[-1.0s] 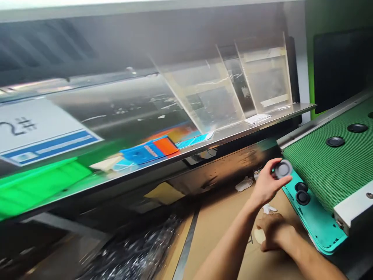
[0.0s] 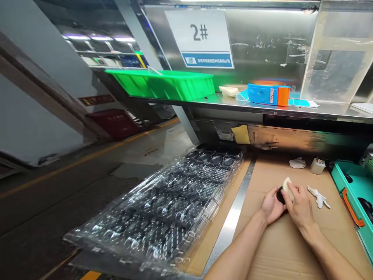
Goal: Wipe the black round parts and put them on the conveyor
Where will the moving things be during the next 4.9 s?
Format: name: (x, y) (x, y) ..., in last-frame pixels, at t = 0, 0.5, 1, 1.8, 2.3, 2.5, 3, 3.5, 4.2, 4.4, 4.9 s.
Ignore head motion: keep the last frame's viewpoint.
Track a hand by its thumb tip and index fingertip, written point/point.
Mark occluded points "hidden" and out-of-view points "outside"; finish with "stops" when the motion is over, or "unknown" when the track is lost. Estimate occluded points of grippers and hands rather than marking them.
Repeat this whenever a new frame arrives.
black round part: (281, 195) (283, 193) (284, 197) (283, 198) (282, 198) (279, 195) (273, 193) (275, 194) (286, 199) (285, 203) (289, 209)
beige half-round sponge: (287, 187) (291, 184) (295, 189) (285, 201) (289, 199) (308, 193) (308, 230) stops
twisted white cloth: (319, 198) (319, 198) (319, 198) (319, 198) (319, 198) (319, 198) (311, 192) (307, 188) (318, 158) (297, 194) (291, 198)
left hand: (280, 186)/(289, 187) (280, 187)/(289, 188) (280, 187)/(287, 188) (281, 189)/(291, 191) (282, 190)/(290, 192) (276, 186)/(282, 184) (265, 184)/(281, 188) (272, 187)/(283, 188) (281, 186)/(291, 193) (280, 186)/(292, 197) (287, 191)/(294, 212)
right hand: (284, 196)/(285, 186) (286, 198)/(284, 189) (291, 196)/(292, 186) (289, 197)/(289, 192) (292, 196)/(294, 192) (303, 191)/(304, 189) (309, 193)/(310, 192) (306, 188)/(304, 185) (317, 161)/(315, 159) (295, 191)/(293, 190) (293, 201)/(292, 204)

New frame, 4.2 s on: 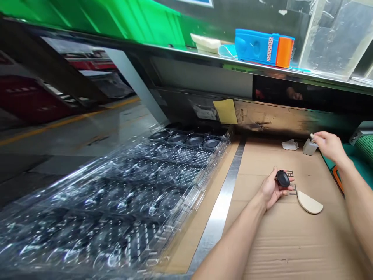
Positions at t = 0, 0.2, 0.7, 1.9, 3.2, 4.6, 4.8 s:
black round part: (283, 179) (281, 182) (285, 188) (289, 190) (290, 193) (286, 189) (288, 191)
twisted white cloth: (313, 138) (295, 174) (291, 178) hidden hidden hidden hidden
left hand: (277, 166)/(287, 172) (275, 167)/(288, 177) (283, 170)/(290, 191) (289, 174)/(293, 198) (291, 177)/(294, 199) (283, 174)/(292, 187) (286, 173)/(294, 192)
right hand: (313, 139)/(310, 139) (293, 170)/(289, 169) (289, 181)/(288, 183) (293, 184)/(292, 189) (294, 186)/(292, 190) (291, 183)/(286, 184) (292, 184)/(287, 187)

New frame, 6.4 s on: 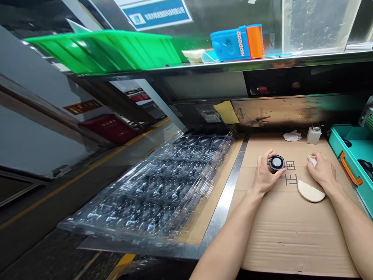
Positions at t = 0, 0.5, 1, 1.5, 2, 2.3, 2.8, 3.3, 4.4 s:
black round part: (276, 163) (276, 163) (269, 165) (268, 156) (267, 147) stops
black round part: hidden hidden hidden outside outside (286, 169) (278, 167) (276, 167) (278, 159)
beige half-round sponge: (311, 192) (311, 192) (311, 192) (311, 192) (311, 192) (311, 192) (311, 192) (289, 163) (287, 161)
twisted white cloth: (312, 160) (312, 160) (313, 160) (317, 159) (317, 161) (318, 161) (317, 166) stops
left hand: (285, 171)/(273, 151) (285, 169)/(273, 151) (267, 155)/(268, 161) outside outside (284, 158)/(294, 160) (272, 160)/(279, 157) (270, 158)/(278, 157) (275, 148)/(282, 149)
right hand: (312, 162)/(312, 156) (312, 162)/(312, 156) (311, 162)/(311, 158) (311, 163)/(309, 159) (313, 163)/(309, 159) (313, 162)/(312, 160) (298, 171)/(294, 170) (289, 171)/(288, 162) (286, 171)/(284, 161)

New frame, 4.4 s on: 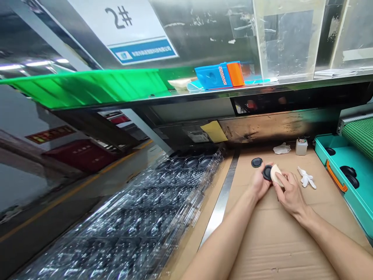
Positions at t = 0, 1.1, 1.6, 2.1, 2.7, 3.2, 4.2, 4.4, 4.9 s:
black round part: (268, 173) (265, 182) (268, 186) (269, 182) (263, 180) (271, 190) (277, 196) (275, 195) (276, 198)
beige half-round sponge: (276, 174) (286, 180) (271, 180) (275, 178) (283, 194) stops
twisted white cloth: (307, 178) (307, 178) (307, 178) (307, 178) (295, 170) (274, 184) stops
left hand: (263, 162)/(271, 162) (260, 174)/(269, 171) (266, 175)/(275, 173) (264, 175)/(272, 172) (257, 174)/(270, 172) (265, 178)/(280, 187) (274, 179)/(284, 198) (271, 178)/(282, 194) (274, 178)/(284, 199)
right hand: (276, 185)/(273, 175) (284, 183)/(285, 173) (274, 181)/(273, 172) (276, 183)/(276, 173) (296, 171)/(295, 170) (277, 183)/(275, 185) (280, 188)/(282, 194) (281, 188)/(280, 193) (280, 188)/(278, 193)

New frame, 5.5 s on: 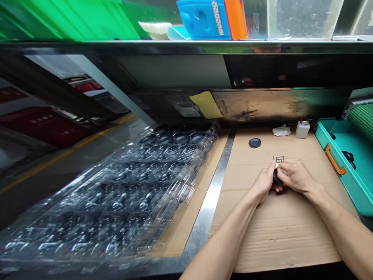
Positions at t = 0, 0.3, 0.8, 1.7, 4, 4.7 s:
black round part: (277, 177) (278, 176) (267, 170) (262, 162) hidden (249, 173)
beige half-round sponge: (282, 174) (282, 174) (282, 174) (268, 163) hidden (271, 154)
twisted white cloth: (277, 166) (278, 164) (290, 165) (310, 166) stops
left hand: (276, 160)/(284, 178) (277, 160)/(284, 178) (264, 161)/(281, 166) (259, 155)/(266, 154) (350, 125)/(347, 118) (270, 153)/(276, 151)
right hand: (280, 169)/(282, 176) (280, 170)/(281, 176) (295, 157)/(295, 156) (270, 169)/(267, 161) (284, 170)/(280, 163) (274, 165)/(270, 156)

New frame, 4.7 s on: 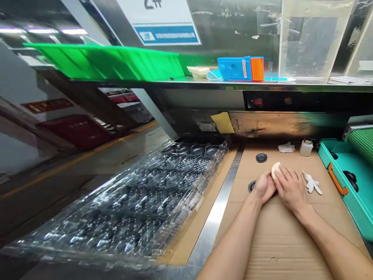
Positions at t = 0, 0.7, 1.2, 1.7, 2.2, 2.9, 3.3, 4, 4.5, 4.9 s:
beige half-round sponge: (276, 170) (274, 177) (276, 174) (285, 175) (282, 174) (285, 181) (290, 181) (291, 171) (300, 176) (293, 179)
twisted white cloth: (312, 183) (312, 183) (312, 183) (312, 183) (312, 183) (312, 183) (312, 183) (312, 183) (308, 176) (305, 171)
left hand: (274, 169)/(280, 167) (276, 169)/(279, 168) (274, 169)/(278, 167) (273, 168)/(279, 168) (278, 169)/(288, 169) (275, 169)/(284, 169) (277, 170)/(286, 171) (275, 170)/(283, 171) (272, 169)/(278, 166) (271, 170)/(283, 172)
right hand: (278, 181)/(275, 172) (278, 180)/(276, 177) (278, 180)/(276, 177) (284, 179)/(285, 169) (283, 178)/(286, 168) (284, 176)/(283, 176) (287, 178)/(286, 178) (292, 171)/(292, 169) (307, 174)/(306, 176) (305, 172)/(306, 176)

